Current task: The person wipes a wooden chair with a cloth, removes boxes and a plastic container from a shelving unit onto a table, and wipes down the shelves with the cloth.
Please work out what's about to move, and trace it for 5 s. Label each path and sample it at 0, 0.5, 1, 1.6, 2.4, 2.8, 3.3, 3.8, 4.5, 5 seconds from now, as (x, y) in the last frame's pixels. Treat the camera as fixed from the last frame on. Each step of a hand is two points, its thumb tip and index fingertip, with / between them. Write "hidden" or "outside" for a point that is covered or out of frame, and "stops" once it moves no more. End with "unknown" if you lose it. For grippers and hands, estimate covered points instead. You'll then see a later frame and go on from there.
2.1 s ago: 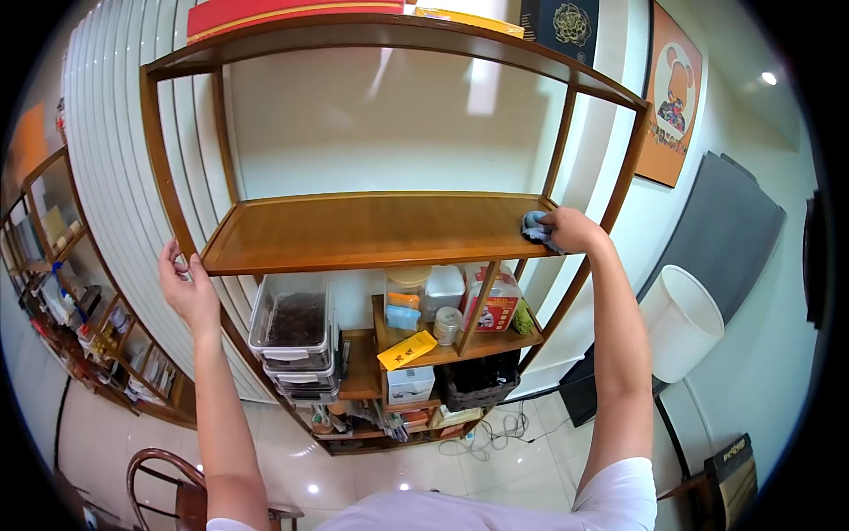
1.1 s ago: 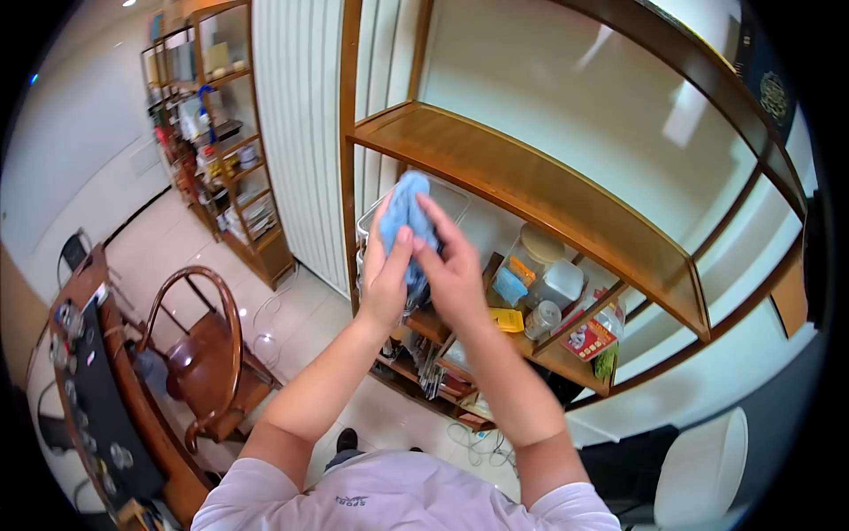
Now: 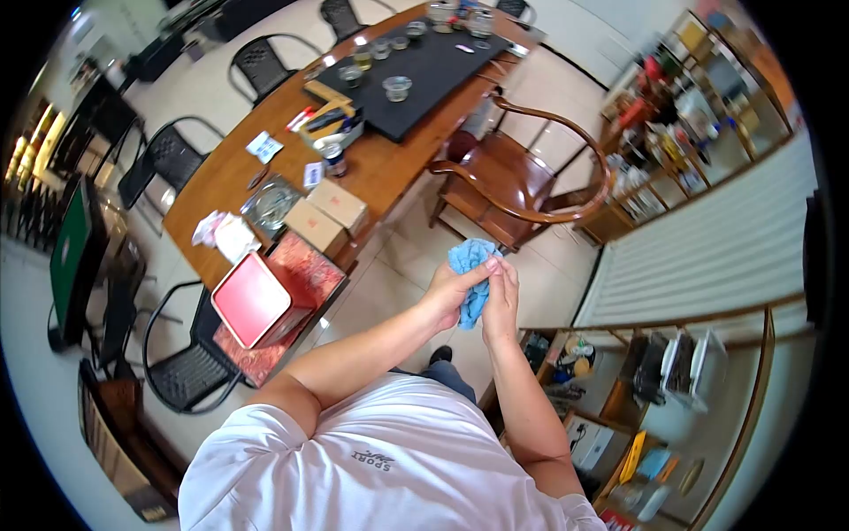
blue cleaning cloth: (472, 272) (332, 328) (233, 365) (238, 352) (396, 343) (766, 413) hidden hidden hidden hidden
red square tin: (259, 301) (259, 301) (247, 304) (255, 298) (513, 269) hidden hidden hidden hidden hidden
left hand: (490, 256)/(491, 255) (338, 309)/(330, 300) (221, 339)/(233, 343) (240, 336)/(242, 340) (427, 348)/(408, 309) (774, 422)/(784, 392) unknown
right hand: (497, 263)/(484, 251) (354, 280)/(345, 281) (269, 306)/(281, 272) (279, 294)/(285, 273) (565, 331)/(575, 280) unknown

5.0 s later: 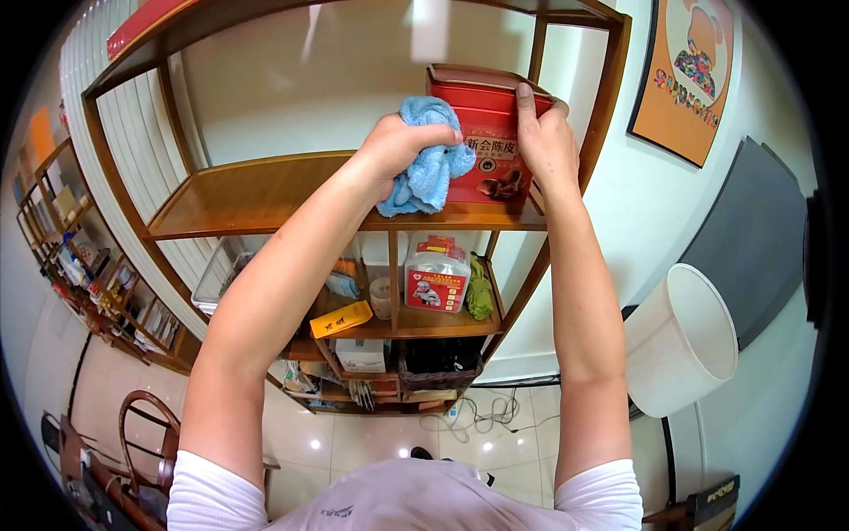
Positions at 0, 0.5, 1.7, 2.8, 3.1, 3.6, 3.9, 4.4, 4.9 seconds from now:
blue cleaning cloth: (428, 157) (410, 173) outside outside outside outside hidden hidden (76, 337)
red square tin: (483, 137) (488, 136) hidden hidden hidden hidden hidden (500, 120) (500, 120)
long red patterned box: outside outside outside outside outside outside outside (220, 495) (188, 286)
left hand: (458, 129)/(452, 136) (440, 148)/(434, 147) outside outside outside outside unknown
right hand: (522, 81)/(555, 106) (522, 106)/(578, 103) outside outside outside outside outside (304, 428)/(278, 374) (468, 227)/(439, 225)

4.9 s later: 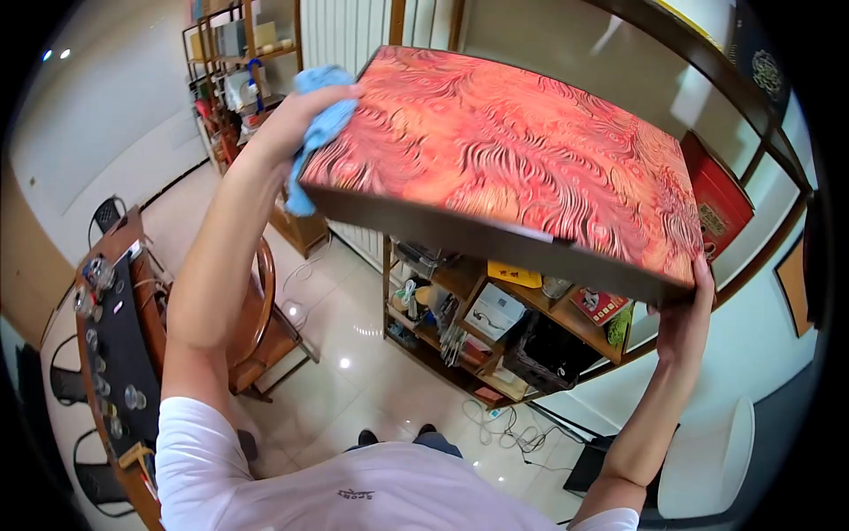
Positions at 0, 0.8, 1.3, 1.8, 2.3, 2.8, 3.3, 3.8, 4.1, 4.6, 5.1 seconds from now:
blue cleaning cloth: (320, 127) (411, 59) (441, 58) (448, 51) (464, 24) (423, 153) (269, 400) (266, 527) (260, 530) stops
long red patterned box: (511, 166) (542, 114) (538, 111) (532, 113) (530, 107) (535, 119) stops
left hand: (352, 86)/(358, 90) (442, 42)/(441, 50) (465, 49)/(463, 54) (459, 53)/(450, 54) (472, 34)/(456, 23) (445, 136)/(452, 125) (263, 376)/(257, 374) (252, 519)/(251, 520) (251, 525)/(249, 527) stops
right hand: (706, 253)/(681, 243) (675, 165)/(659, 165) (656, 153)/(642, 159) (635, 140)/(624, 151) (634, 135)/(627, 154) (441, 195)/(463, 153) (292, 401)/(274, 380) (238, 487)/(219, 459) (242, 492)/(208, 464) (247, 495)/(221, 475) (246, 496)/(208, 482)

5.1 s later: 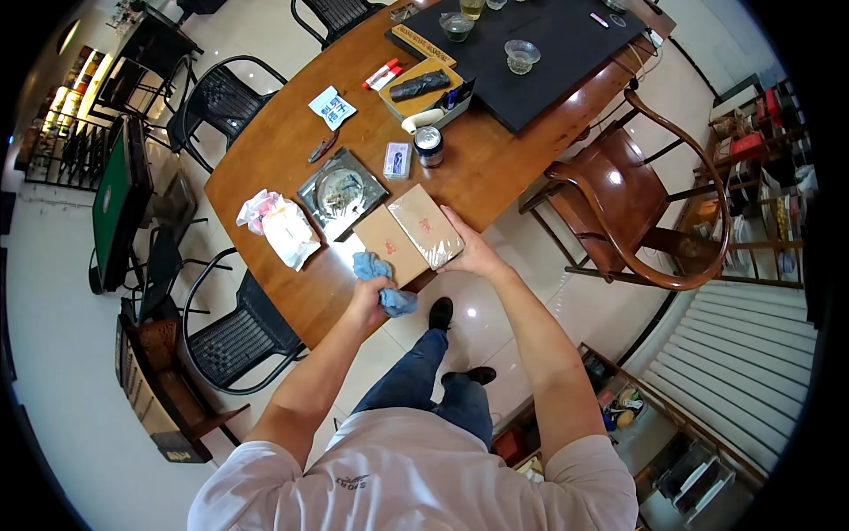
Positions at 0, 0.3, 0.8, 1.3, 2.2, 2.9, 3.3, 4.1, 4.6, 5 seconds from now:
blue cleaning cloth: (383, 283) (385, 283) (628, 379) hidden hidden hidden hidden hidden outside outside
pair of small cardboard boxes: (409, 236) (412, 239) (666, 379) hidden hidden hidden hidden hidden hidden hidden
left hand: (391, 279)/(382, 267) (395, 278)/(385, 260) (617, 404)/(634, 387) unknown
right hand: (439, 269)/(444, 201) (441, 276)/(447, 211) (625, 436)/(696, 404) unknown

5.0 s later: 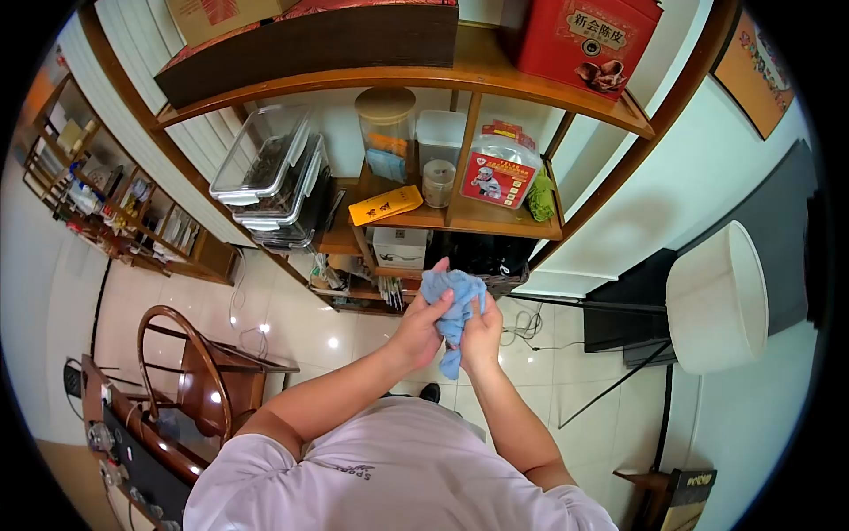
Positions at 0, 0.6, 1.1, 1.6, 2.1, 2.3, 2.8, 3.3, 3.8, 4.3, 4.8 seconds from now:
blue cleaning cloth: (454, 303) (404, 316) (393, 318) (404, 322) (424, 310) (399, 308) (349, 292) (286, 293) (262, 269) (261, 260) (260, 258)
stack of clear plastic containers: (276, 175) (276, 175) (276, 175) (276, 175) (276, 175) (276, 175) (276, 175) (276, 175) (258, 174) (268, 174) (272, 171)
left hand: (448, 290)/(450, 265) (373, 282)/(389, 282) (364, 288)/(371, 286) (396, 329)/(405, 316) (399, 303)/(410, 289) (398, 302)/(411, 286) (333, 287)/(335, 256) (280, 273)/(288, 273) (244, 244)/(260, 248) (244, 232)/(262, 241) (248, 227)/(265, 235)
right hand: (469, 290)/(461, 282) (420, 313)/(419, 296) (439, 287)/(423, 288) (411, 299)/(418, 289) (436, 305)/(467, 298) (444, 306)/(480, 296) (356, 286)/(367, 267) (317, 269)/(318, 266) (331, 190)/(327, 191) (341, 159)/(338, 160) (343, 158)/(339, 160)

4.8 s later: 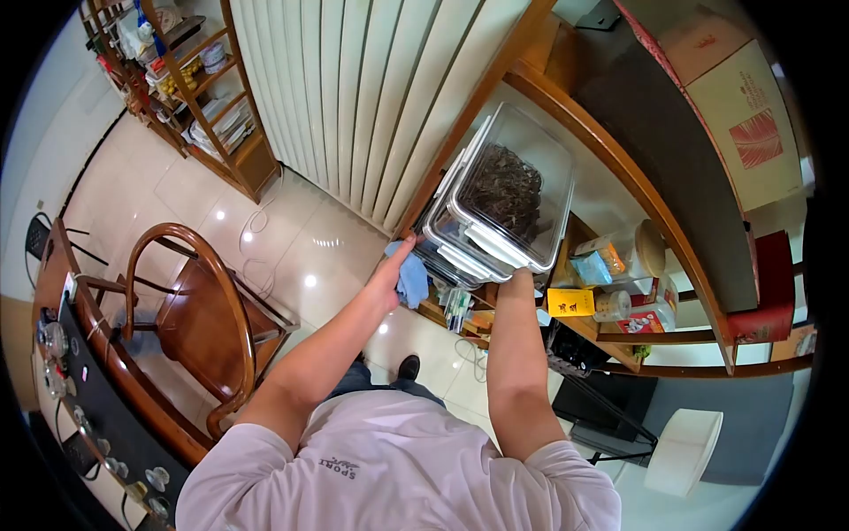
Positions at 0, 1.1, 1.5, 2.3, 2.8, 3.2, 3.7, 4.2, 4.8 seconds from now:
blue cleaning cloth: (409, 276) (408, 286) (395, 318) (392, 455) outside outside (372, 523) (355, 529) (351, 508)
stack of clear plastic containers: (497, 199) (502, 215) (501, 243) (437, 436) outside outside outside outside outside
left hand: (411, 231)/(422, 247) (407, 242)/(416, 250) (391, 275)/(407, 278) (367, 436)/(379, 418) outside/(341, 524) outside (363, 528)/(356, 522) (345, 530)/(337, 523) (338, 519)/(331, 510)
right hand: (539, 212)/(526, 204) (536, 232)/(521, 224) (527, 256)/(510, 250) (460, 348)/(439, 352) (309, 499)/(311, 499) outside (274, 527)/(283, 524) (260, 520)/(270, 518) (260, 504)/(270, 499)

